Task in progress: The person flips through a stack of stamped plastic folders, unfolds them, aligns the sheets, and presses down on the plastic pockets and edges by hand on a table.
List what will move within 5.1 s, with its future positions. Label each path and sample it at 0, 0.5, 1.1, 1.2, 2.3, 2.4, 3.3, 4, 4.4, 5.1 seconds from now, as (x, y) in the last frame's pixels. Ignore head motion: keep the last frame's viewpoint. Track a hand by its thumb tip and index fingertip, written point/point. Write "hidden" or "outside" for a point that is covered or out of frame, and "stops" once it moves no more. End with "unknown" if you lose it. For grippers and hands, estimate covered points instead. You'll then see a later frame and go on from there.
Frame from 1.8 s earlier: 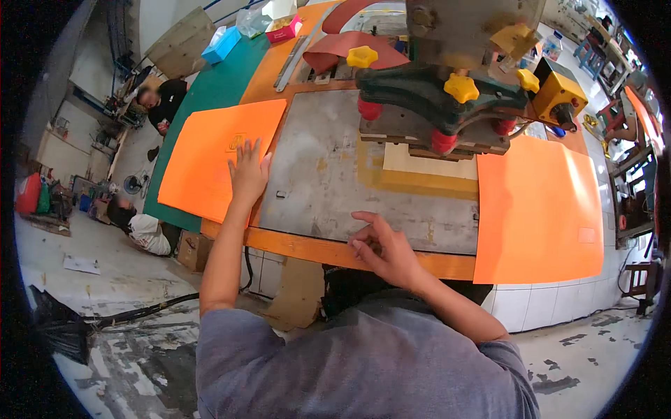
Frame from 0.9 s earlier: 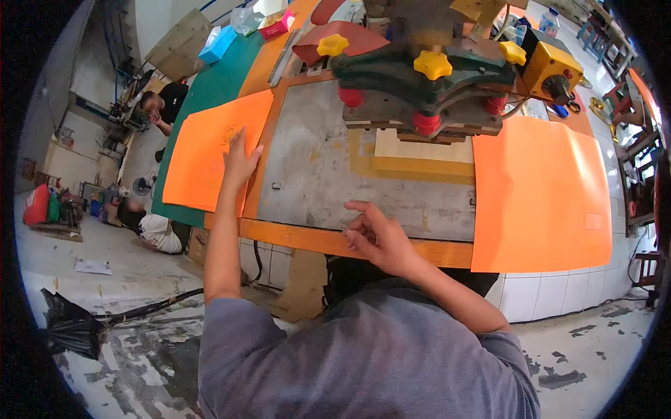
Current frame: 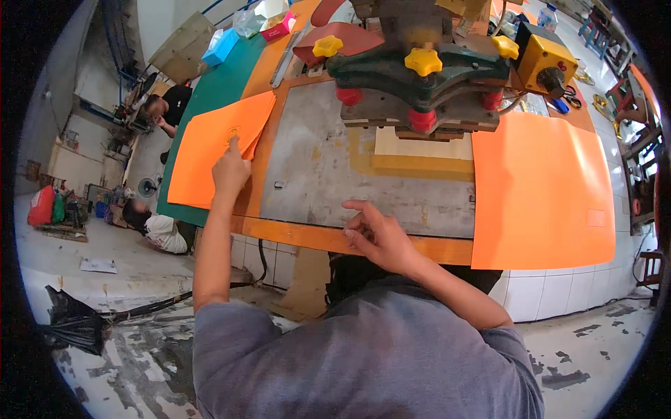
left hand: (239, 163)/(236, 140) (232, 161)/(246, 153) (236, 154)/(231, 144) (240, 157)/(236, 149) (231, 142)/(225, 141) (230, 141)/(225, 140) (256, 167)/(235, 163) (229, 157)/(222, 156) (186, 133)/(181, 135) (225, 154)/(220, 163)
right hand: (352, 234)/(348, 205) (350, 233)/(346, 206) (352, 232)/(347, 207) (352, 233)/(345, 208) (227, 172)/(230, 152) (227, 171)/(233, 155) (237, 236)/(236, 229) (393, 228)/(382, 216) (404, 223)/(395, 211) (405, 221)/(397, 210)

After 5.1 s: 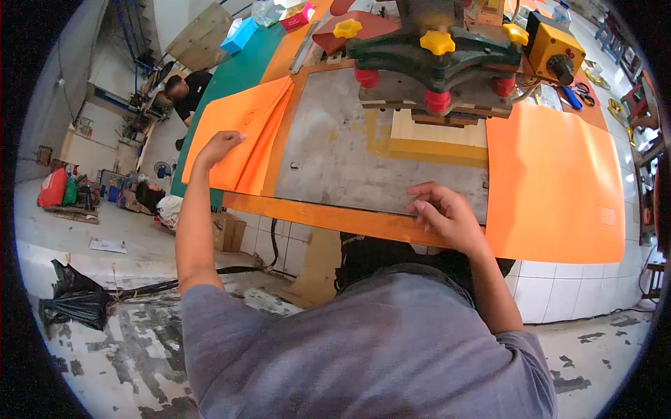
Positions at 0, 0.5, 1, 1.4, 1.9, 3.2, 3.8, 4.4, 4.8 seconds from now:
stack of folded orange stamped folders: (234, 134) (234, 133) (237, 134) (238, 132) (235, 133) (235, 134) (230, 134) (276, 126) (276, 126)
left hand: (244, 137)/(239, 145) (240, 134)/(239, 141) (226, 123)/(220, 128) (254, 136)/(247, 149) (282, 122)/(273, 106) (292, 88)/(287, 81) (285, 82)/(278, 75) (336, 145)/(338, 130) (470, 227)/(486, 202)
right hand: (419, 204)/(411, 193) (419, 206)/(412, 194) (418, 206)/(411, 195) (419, 205)/(412, 194) (421, 205)/(414, 194) (419, 204)/(411, 194) (414, 205)/(409, 194) (403, 227)/(406, 217) (509, 232)/(520, 212)

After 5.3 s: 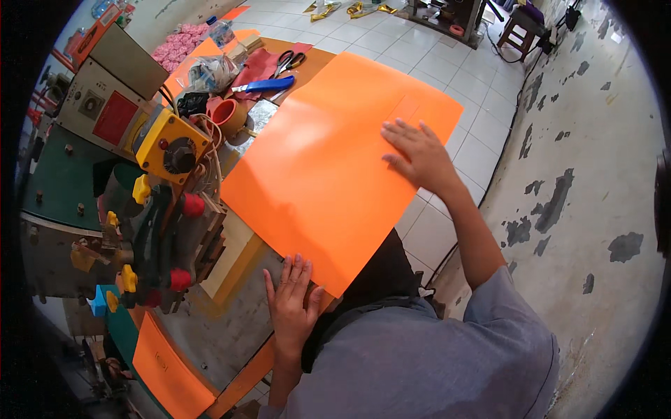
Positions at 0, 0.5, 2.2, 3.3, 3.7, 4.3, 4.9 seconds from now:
right hand: (384, 160)/(383, 134) (440, 112)/(443, 102) (430, 147)/(433, 157) stops

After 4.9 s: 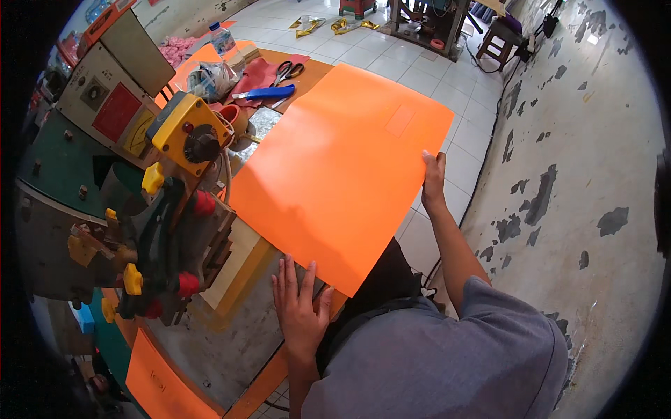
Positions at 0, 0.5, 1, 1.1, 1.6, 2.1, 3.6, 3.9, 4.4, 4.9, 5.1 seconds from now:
large unfolded orange plastic folder sheets: (342, 170) (343, 170) (342, 168) (343, 167) (344, 168) (342, 170) (338, 174) (340, 171) (336, 179) (338, 185) (328, 218)
right hand: (427, 150)/(428, 157) (427, 150)/(428, 157) (427, 151)/(427, 156) (427, 151)/(427, 155) (427, 151)/(429, 159) (435, 147)/(444, 153) (407, 102)/(405, 90) (398, 94)/(409, 81) (405, 88)/(408, 70) (418, 61)/(416, 60) (417, 76)/(410, 79)

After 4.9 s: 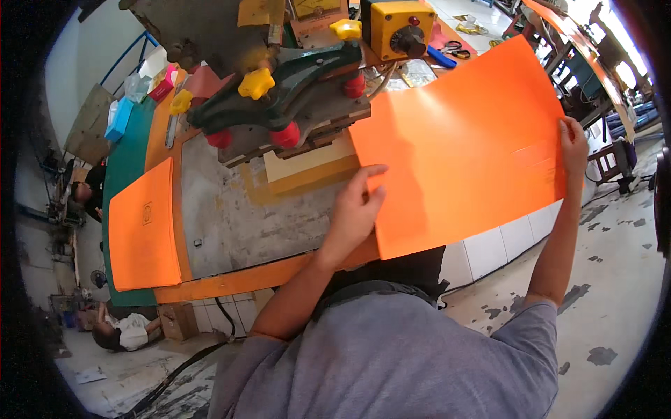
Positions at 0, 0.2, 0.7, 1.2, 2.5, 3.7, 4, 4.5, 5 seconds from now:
large unfolded orange plastic folder sheets: (463, 157) (444, 174) (339, 194) (324, 183) (307, 186) stops
left hand: (383, 191)/(383, 174) (341, 217)/(345, 198) (229, 237)/(232, 223) (204, 174)/(208, 167) (344, 216)/(338, 179) (338, 215)/(337, 191) (345, 216)/(346, 185) (343, 215)/(344, 187) (341, 213)/(340, 187)
right hand: (560, 122)/(559, 120) (556, 130)/(549, 129) (442, 143)/(441, 140) (404, 105)/(411, 105) (390, 182)/(384, 159) (395, 171)/(388, 152) (396, 171)/(388, 152) (398, 169)/(393, 151) (424, 151)/(420, 145)

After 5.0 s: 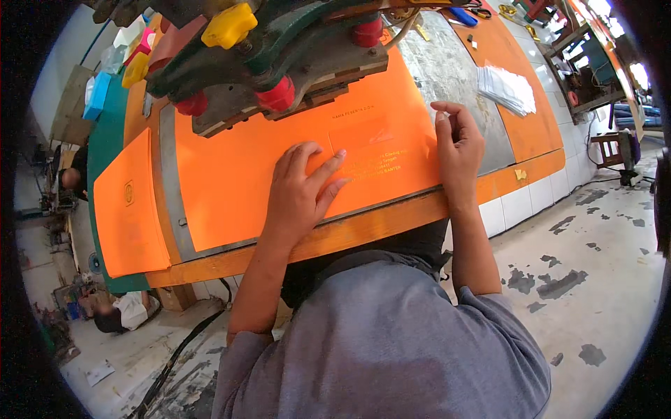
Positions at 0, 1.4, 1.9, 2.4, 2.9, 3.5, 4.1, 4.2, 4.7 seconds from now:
left hand: (342, 183)/(342, 153) (349, 185)/(342, 147) (344, 184)/(334, 157) (341, 183)/(332, 159) (333, 178)/(330, 157) stops
right hand: (442, 115)/(437, 108) (368, 157)/(369, 125) (369, 171)/(364, 142) (381, 163)/(370, 151) (379, 160)/(370, 147) (378, 158)/(371, 141) stops

